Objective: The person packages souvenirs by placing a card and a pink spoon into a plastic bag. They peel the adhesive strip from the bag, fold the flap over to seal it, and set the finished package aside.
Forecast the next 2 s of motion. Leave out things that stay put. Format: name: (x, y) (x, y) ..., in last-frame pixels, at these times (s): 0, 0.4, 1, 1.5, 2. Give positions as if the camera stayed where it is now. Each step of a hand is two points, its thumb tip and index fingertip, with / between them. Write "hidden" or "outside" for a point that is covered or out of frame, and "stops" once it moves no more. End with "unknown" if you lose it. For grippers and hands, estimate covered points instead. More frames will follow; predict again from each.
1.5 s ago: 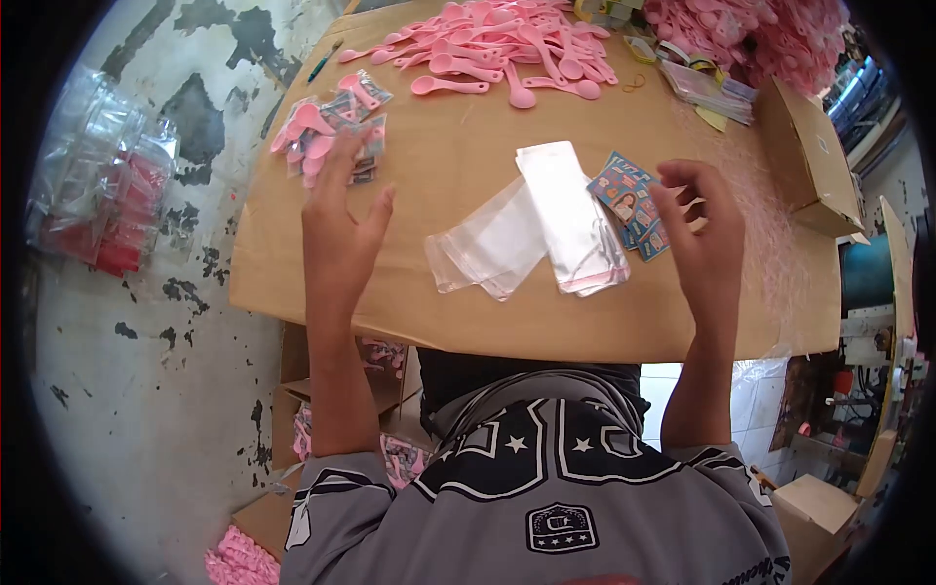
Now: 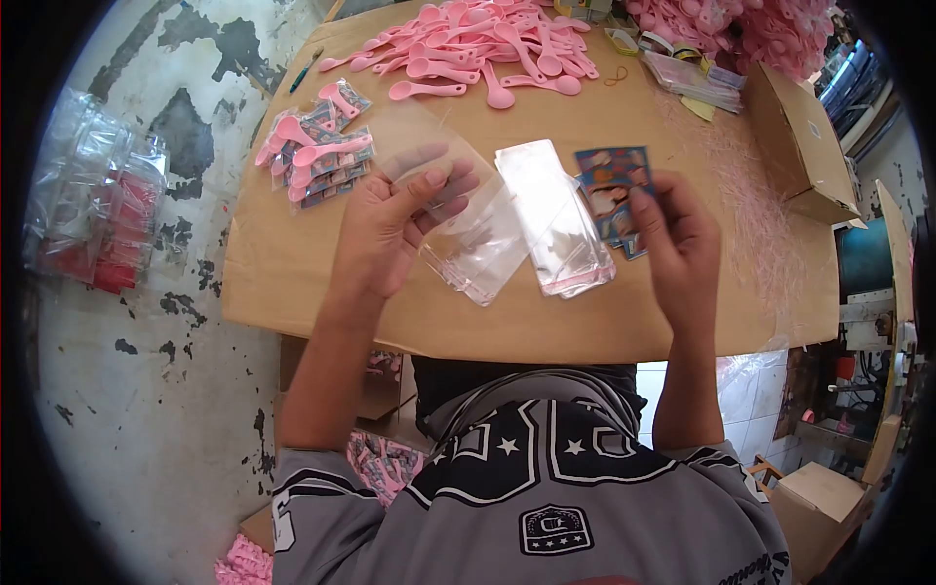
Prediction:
clear plastic bag: (433, 173) (459, 178) (476, 192) (491, 211) (490, 195)
blue printed card: (614, 192) (537, 199) (549, 208) (535, 214) (504, 208)
left hand: (433, 165)/(441, 145) (465, 173)/(470, 152) (471, 175)/(472, 157) (492, 186)/(491, 165) (512, 206)/(501, 160)
right hand: (636, 194)/(626, 186) (571, 221)/(561, 213) (578, 221)/(573, 215) (570, 227)/(576, 210) (546, 222)/(537, 218)

